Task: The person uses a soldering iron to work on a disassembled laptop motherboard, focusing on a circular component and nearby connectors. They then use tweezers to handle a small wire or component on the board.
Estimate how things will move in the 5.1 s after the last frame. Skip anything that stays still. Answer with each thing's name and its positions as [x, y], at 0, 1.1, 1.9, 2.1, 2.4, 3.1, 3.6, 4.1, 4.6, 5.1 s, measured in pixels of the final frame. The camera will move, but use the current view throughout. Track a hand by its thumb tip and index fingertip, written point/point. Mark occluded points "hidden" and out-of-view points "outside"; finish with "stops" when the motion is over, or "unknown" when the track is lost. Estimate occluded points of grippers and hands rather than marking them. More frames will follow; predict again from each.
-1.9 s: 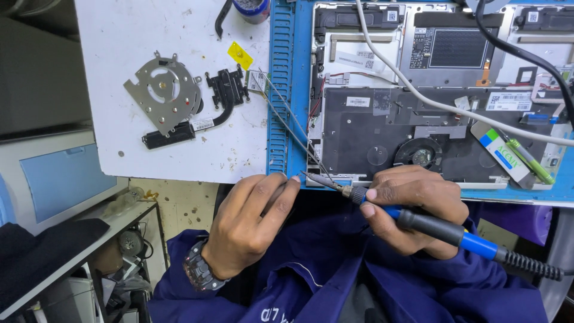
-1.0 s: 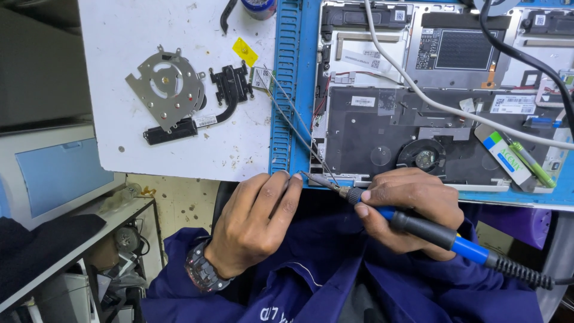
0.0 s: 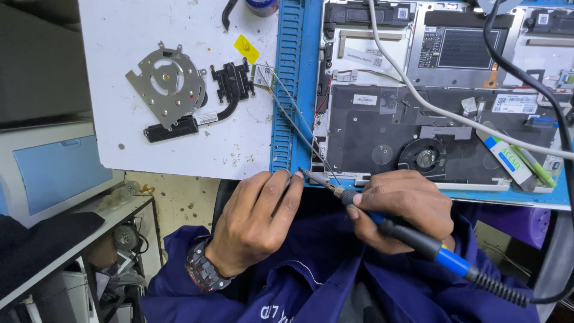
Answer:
blue and black soldering iron: [393, 228] [395, 216] [456, 245] [433, 233] [417, 222] [412, 218] [407, 228] [419, 221] [414, 222] [412, 228]
left hand: [294, 180]/[298, 174] [284, 187]/[287, 186] [291, 184]/[296, 180] [295, 179]/[299, 179] stops
right hand: [350, 205]/[357, 203] [386, 214]/[374, 196] [415, 226]/[417, 216] [387, 214]/[394, 208] [371, 206]/[377, 200] [368, 204]/[374, 196] [362, 209]/[367, 204] [373, 205]/[378, 202] [369, 208]/[375, 204] [368, 210]/[375, 206]

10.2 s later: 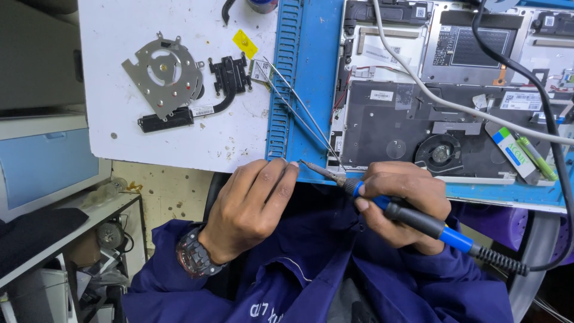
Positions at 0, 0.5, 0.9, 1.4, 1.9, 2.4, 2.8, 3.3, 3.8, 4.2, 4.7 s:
blue and black soldering iron: [401, 214] [395, 217] [389, 225] [385, 231] [414, 206] [414, 207] [411, 207] [412, 205] stops
left hand: [290, 168]/[293, 164] [291, 167]/[293, 164] [292, 167]/[293, 165] [290, 168]/[294, 168] [288, 167]/[294, 168] [286, 168]/[290, 170] [285, 170]/[290, 169] [284, 169]/[288, 173] [274, 175]/[289, 184] [265, 181]/[292, 193] [283, 183]/[292, 188]
right hand: [360, 197]/[364, 193] [356, 198]/[360, 197] [355, 201]/[352, 203] [354, 205]/[350, 206] [371, 189]/[378, 187] [370, 190]/[375, 189] [368, 190]/[374, 189] [368, 189]/[374, 186] stops

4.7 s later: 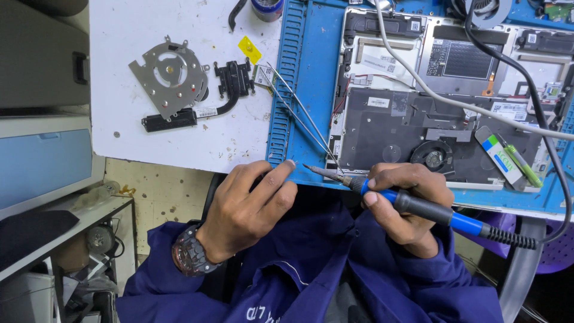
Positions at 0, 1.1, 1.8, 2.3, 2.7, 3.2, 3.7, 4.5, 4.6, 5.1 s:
blue and black soldering iron: [412, 204] [397, 197] [396, 198] [395, 199] [395, 201] [405, 199] [401, 201] [397, 205] stops
left hand: [284, 181]/[293, 187] [279, 171]/[293, 190] [284, 169]/[291, 171] [283, 168]/[295, 166] stops
right hand: [367, 189]/[370, 184] [353, 182]/[357, 174] [354, 181]/[357, 177] [352, 182]/[356, 178] [354, 184]/[357, 182] [361, 182]/[365, 178] [359, 186]/[363, 182] [355, 189]/[359, 188] stops

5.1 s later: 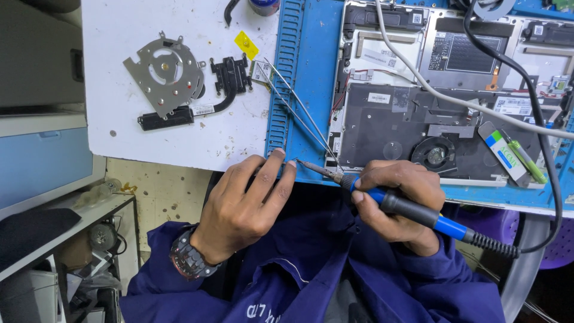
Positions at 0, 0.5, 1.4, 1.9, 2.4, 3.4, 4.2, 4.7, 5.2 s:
blue and black soldering iron: [397, 205] [402, 202] [395, 208] [396, 209] [408, 202] [403, 199] [403, 197] [410, 199] [404, 203]

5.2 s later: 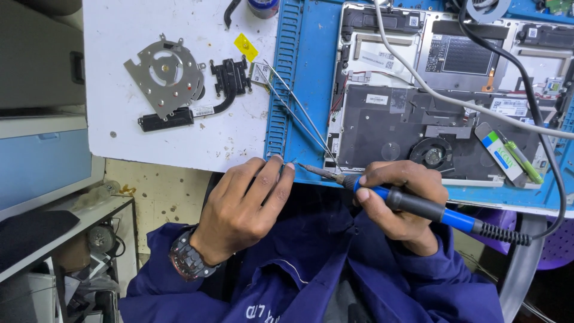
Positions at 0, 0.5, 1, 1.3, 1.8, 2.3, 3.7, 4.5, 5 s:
blue and black soldering iron: [403, 201] [396, 208] [404, 209] [400, 210] [418, 204] [554, 195] outside outside outside
left hand: [276, 168]/[292, 168] [276, 170]/[293, 167] [277, 173]/[292, 168] [278, 171]/[292, 168] [278, 172]/[294, 168] [279, 184]/[294, 172] [436, 232]/[444, 211] [452, 186]/[473, 147] [428, 180]/[473, 144]
right hand: [357, 184]/[360, 181] [356, 191]/[357, 189] [361, 190]/[360, 188] [359, 191]/[357, 189] [371, 186]/[371, 182] [508, 185]/[505, 171] outside [573, 112]/[565, 99] outside/[567, 104]

